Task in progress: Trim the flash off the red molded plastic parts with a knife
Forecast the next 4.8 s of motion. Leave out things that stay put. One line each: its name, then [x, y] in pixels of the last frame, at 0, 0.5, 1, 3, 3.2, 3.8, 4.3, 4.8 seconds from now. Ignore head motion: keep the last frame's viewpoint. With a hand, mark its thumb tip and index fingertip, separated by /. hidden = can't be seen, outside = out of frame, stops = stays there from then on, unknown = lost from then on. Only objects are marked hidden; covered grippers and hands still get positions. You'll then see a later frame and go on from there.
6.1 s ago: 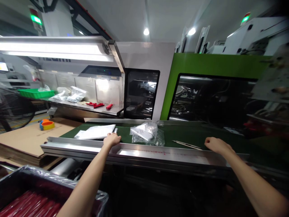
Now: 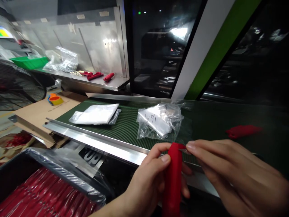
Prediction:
red molded plastic part: [173, 180] [172, 178] [171, 180] hidden hidden hidden [209, 190] [180, 176]
thin trimming knife: [192, 153] [192, 151] [191, 153] hidden hidden hidden [279, 213] [229, 172]
left hand: [167, 153]/[177, 151] [167, 155]/[176, 154] [166, 157]/[175, 158] unknown

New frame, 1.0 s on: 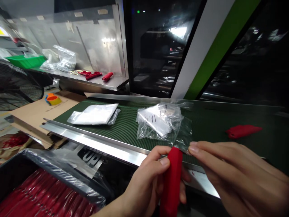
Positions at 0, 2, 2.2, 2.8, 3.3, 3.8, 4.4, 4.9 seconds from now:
red molded plastic part: [172, 182] hidden hidden hidden [211, 192] [181, 178] [185, 185] [185, 189]
thin trimming knife: [192, 154] hidden hidden hidden [282, 215] [230, 173] [234, 178] [235, 181]

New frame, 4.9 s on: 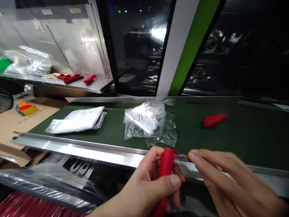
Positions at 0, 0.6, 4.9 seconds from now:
red molded plastic part: [164, 180] [163, 184] [199, 142]
red molded plastic part: [214, 120] [214, 120] [183, 164]
thin trimming knife: [203, 164] [197, 165] [207, 188]
left hand: [182, 179]/[174, 170] [175, 186]/[178, 175] [171, 156]/[170, 143]
right hand: [206, 173]/[190, 159] [202, 178]/[186, 163] [195, 172]/[175, 165]

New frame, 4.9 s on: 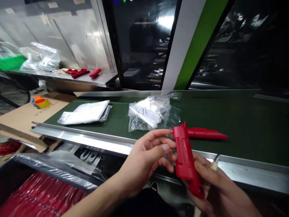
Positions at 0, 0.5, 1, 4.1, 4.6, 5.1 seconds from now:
red molded plastic part: [186, 158] [170, 154] [158, 165] [162, 173] [162, 176] [166, 187]
thin trimming knife: [209, 178] [206, 173] hidden [210, 142] [199, 161] hidden
left hand: [173, 146]/[172, 134] [172, 143]/[164, 123] [157, 149]/[162, 138] [175, 186]/[172, 164] [168, 178]/[176, 161] [163, 180]/[189, 176]
right hand: [197, 162]/[177, 156] [176, 158]/[170, 156] unknown

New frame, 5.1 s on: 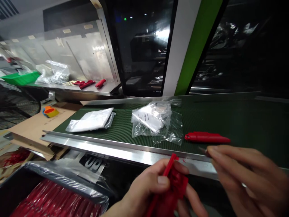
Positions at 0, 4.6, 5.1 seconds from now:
red molded plastic part: [169, 188] [140, 161] [169, 136]
small clear plastic bag: [174, 130] [166, 145] [160, 140]
left hand: [165, 181]/[190, 178] [157, 166]/[146, 143] [157, 142]/[159, 120]

